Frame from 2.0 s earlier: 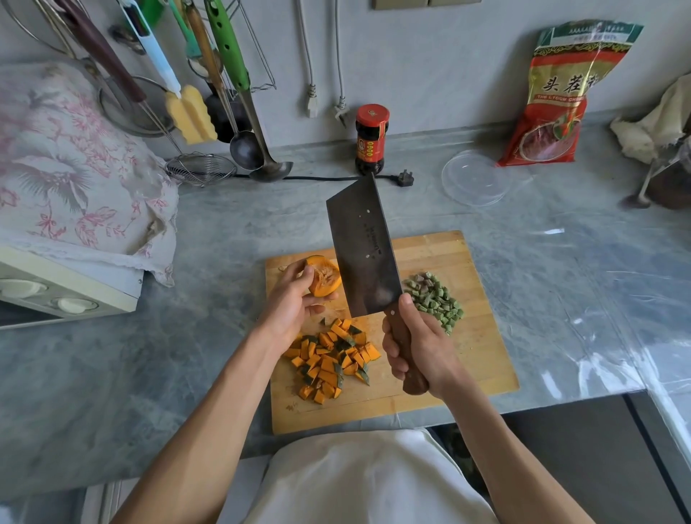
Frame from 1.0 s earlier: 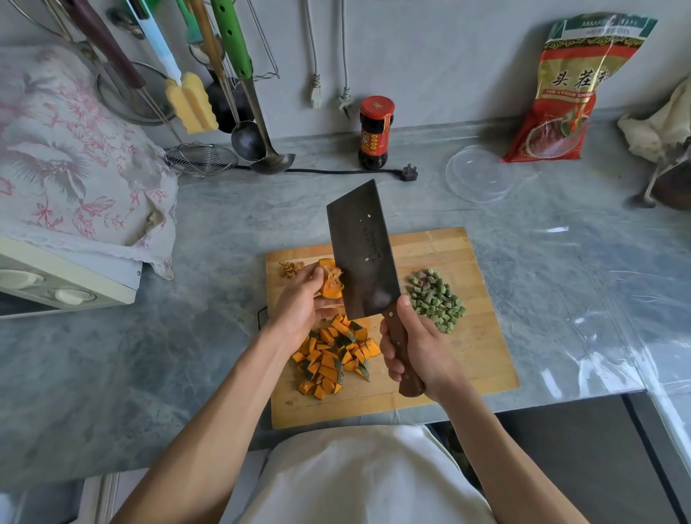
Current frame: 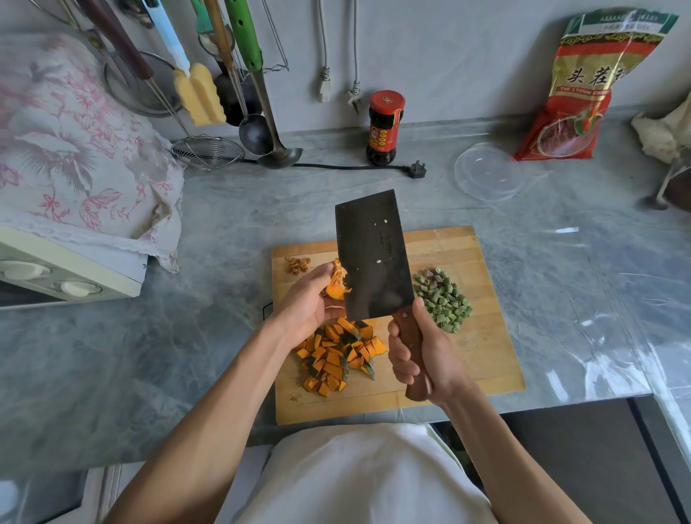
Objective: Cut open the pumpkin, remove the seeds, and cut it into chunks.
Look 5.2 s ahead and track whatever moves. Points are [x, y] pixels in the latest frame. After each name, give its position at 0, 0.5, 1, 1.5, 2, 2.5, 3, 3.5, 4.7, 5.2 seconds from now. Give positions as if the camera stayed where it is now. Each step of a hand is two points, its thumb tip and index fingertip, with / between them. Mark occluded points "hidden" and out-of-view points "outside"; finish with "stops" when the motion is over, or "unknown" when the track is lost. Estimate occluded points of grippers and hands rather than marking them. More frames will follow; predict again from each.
steel cleaver with wooden handle: [379, 271] [378, 268] [378, 271] [377, 271] [380, 258] [318, 248] [314, 240] [315, 238] [392, 235] [380, 239]
hollow pumpkin piece with dark green skin: [335, 280] [336, 269] [333, 266] [330, 265] [300, 270] [277, 284] [277, 281] [279, 278] [336, 275] [355, 285]
left hand: [330, 267]/[340, 264] [331, 265]/[344, 254] [336, 276]/[337, 250] [333, 282]/[328, 250] [316, 279]/[301, 251] [289, 279]/[286, 265] [288, 274]/[289, 265] [281, 264]/[288, 261] [325, 278]/[334, 252] [348, 278]/[341, 268]
right hand: [415, 297]/[391, 335] [414, 297]/[389, 330] [413, 300]/[392, 330] [406, 299]/[384, 327] [404, 281]/[391, 320] [346, 260]/[344, 300] [343, 246]/[339, 288] [347, 244]/[340, 286] [380, 284]/[390, 303] [363, 292]/[381, 298]

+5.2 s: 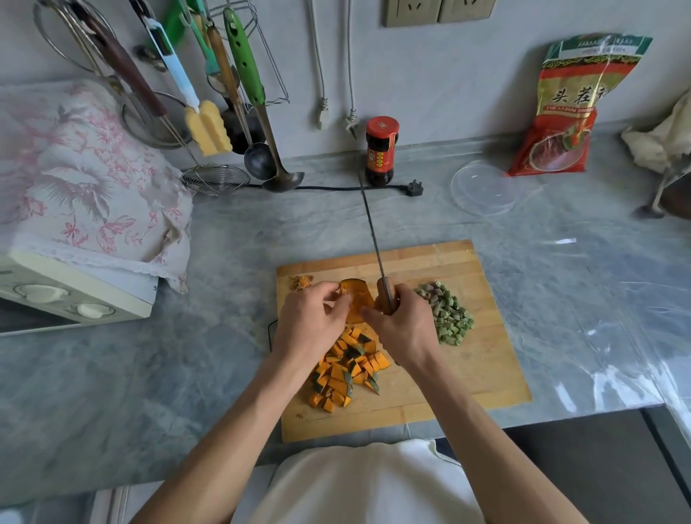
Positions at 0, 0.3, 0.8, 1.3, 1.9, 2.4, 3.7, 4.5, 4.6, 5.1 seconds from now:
steel cleaver with wooden handle: [378, 254] [368, 254] [378, 255] [391, 258] [387, 258] [394, 261] [399, 255] [406, 258] [410, 261] [401, 277]
hollow pumpkin piece with dark green skin: [355, 299] [353, 303] [358, 302] [366, 304] [363, 305] [371, 298] [371, 292] [354, 286] [357, 299] [358, 296]
left hand: [348, 292]/[342, 283] [348, 298]/[347, 311] [341, 296]/[344, 297] [300, 278]/[299, 273] [279, 282]/[287, 265] [358, 292]/[362, 282] [303, 298]/[316, 298] [348, 299]/[358, 276] [354, 310]/[361, 289] [356, 304]/[348, 278]
right hand: [364, 306]/[381, 311] [361, 313]/[381, 316] [369, 307]/[384, 314] [379, 306]/[390, 312] [376, 307]/[388, 313] [381, 299]/[395, 309] [388, 293]/[393, 298] [391, 301]/[405, 309] [393, 305]/[409, 314] [401, 312]/[406, 329]

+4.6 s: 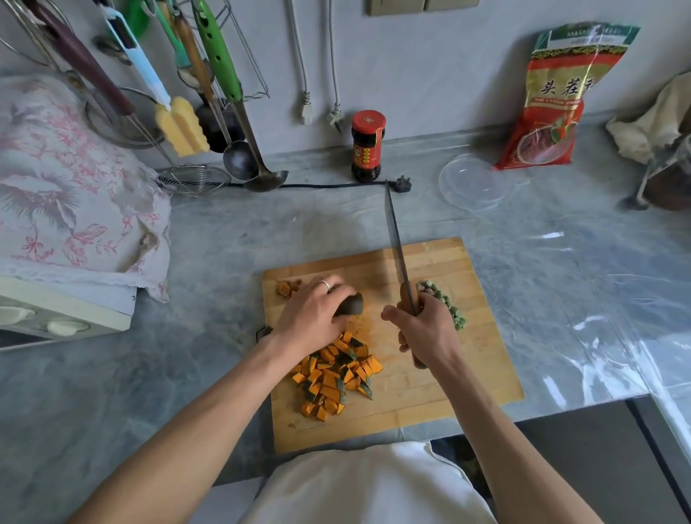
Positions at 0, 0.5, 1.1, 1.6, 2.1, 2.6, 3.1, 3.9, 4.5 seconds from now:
steel cleaver with wooden handle: [401, 264] [393, 281] [396, 283] [393, 282] [402, 289] [399, 294] [396, 294] [385, 289] [385, 295]
hollow pumpkin piece with dark green skin: [348, 304] [349, 300] [354, 302] [354, 296] [356, 282] [341, 299] [339, 291] [354, 299] [360, 296]
left hand: [345, 314]/[351, 293] [347, 309]/[338, 282] [349, 314]/[345, 288] [347, 286]/[332, 270] [361, 285]/[354, 261] [339, 285]/[326, 290] [357, 294]/[332, 281] [351, 313]/[358, 288] [362, 305]/[360, 287]
right hand: [385, 310]/[402, 319] [394, 318]/[398, 334] [400, 324]/[404, 341] [397, 322]/[401, 337] [406, 329]/[410, 345] [404, 334]/[410, 351] [400, 333]/[406, 349] [406, 321]/[403, 349] [405, 318]/[403, 353]

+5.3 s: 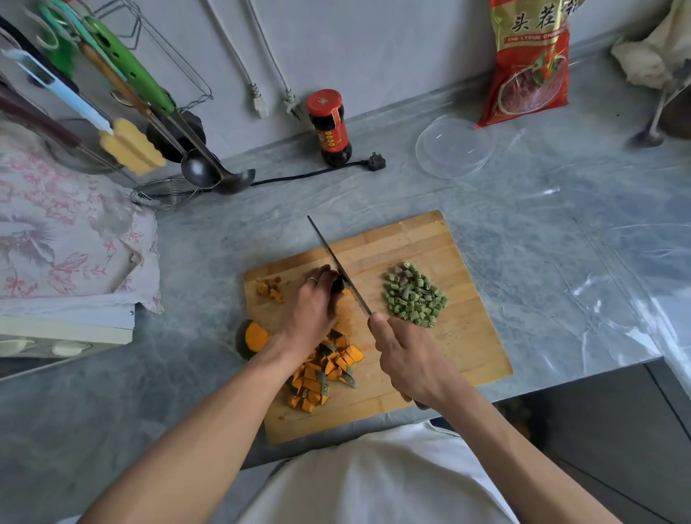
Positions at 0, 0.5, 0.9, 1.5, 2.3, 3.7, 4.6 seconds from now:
steel cleaver with wooden handle: [352, 287] [356, 284] [350, 282] [342, 288] [341, 285] [341, 293] [336, 280]
right hand: [373, 308]/[383, 347] [377, 304]/[388, 345] [371, 305]/[383, 346] [365, 307]/[379, 349] [361, 306]/[372, 347] [364, 316]/[381, 353] [355, 297]/[373, 338]

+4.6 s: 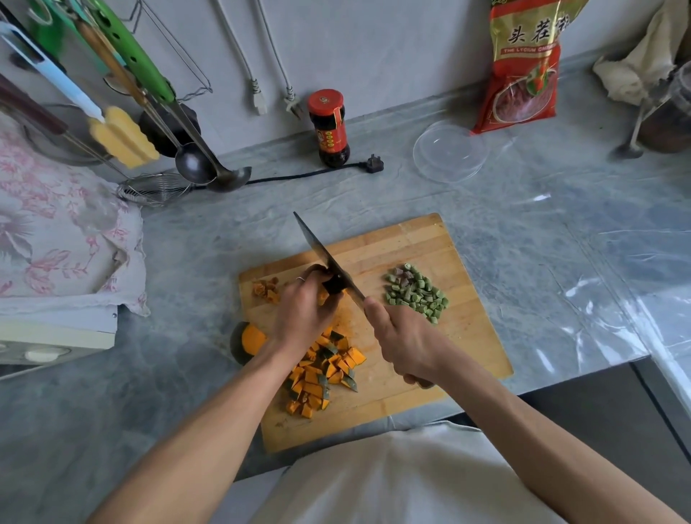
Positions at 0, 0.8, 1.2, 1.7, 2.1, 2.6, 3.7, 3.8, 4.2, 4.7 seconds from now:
steel cleaver with wooden handle: [343, 279] [349, 284] [349, 284] [354, 287] [354, 291] [364, 281] [365, 281] [365, 280] [362, 279] [362, 276]
left hand: [342, 294]/[333, 279] [324, 285]/[309, 268] [330, 291]/[326, 284] [332, 285]/[329, 287] [334, 281]/[334, 286] [334, 268]/[338, 284] [339, 270]/[347, 282] [341, 270]/[348, 285] [339, 270]/[348, 277] [339, 268]/[348, 273]
right hand: [365, 296]/[380, 338] [374, 299]/[381, 338] [372, 301]/[379, 342] [382, 306]/[391, 349] [383, 309]/[392, 352] [394, 300]/[405, 345] [395, 306]/[403, 352] [393, 304]/[403, 350] [388, 302]/[398, 347] [388, 296]/[398, 340]

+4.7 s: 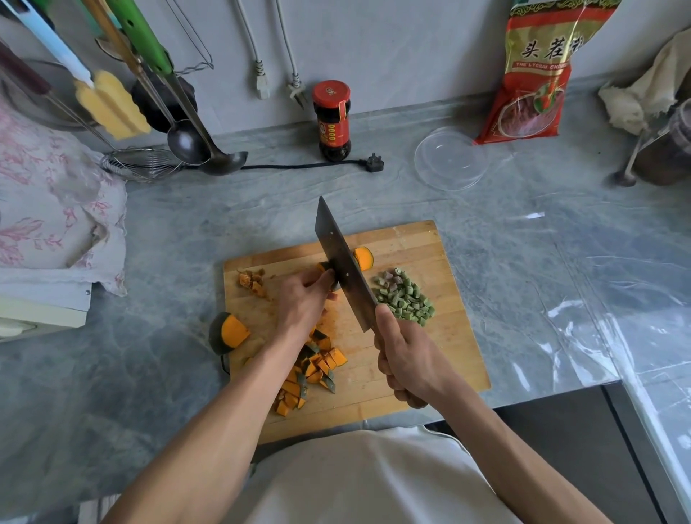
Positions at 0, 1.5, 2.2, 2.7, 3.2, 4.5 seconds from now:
steel cleaver with wooden handle: [352, 279] [345, 279] [385, 257] [408, 258] [399, 258] [412, 257]
hollow pumpkin piece with dark green skin: [330, 277] [327, 277] [321, 273] [357, 256] [340, 268] [356, 263]
left hand: [329, 267]/[337, 273] [324, 272]/[330, 284] [326, 274]/[322, 259] [365, 265]/[381, 237] [350, 279]/[345, 245] [350, 271]/[362, 260]
right hand: [377, 302]/[382, 347] [367, 302]/[371, 344] [406, 282]/[409, 327] [423, 282]/[424, 327] [416, 278]/[415, 322] [427, 280]/[426, 326]

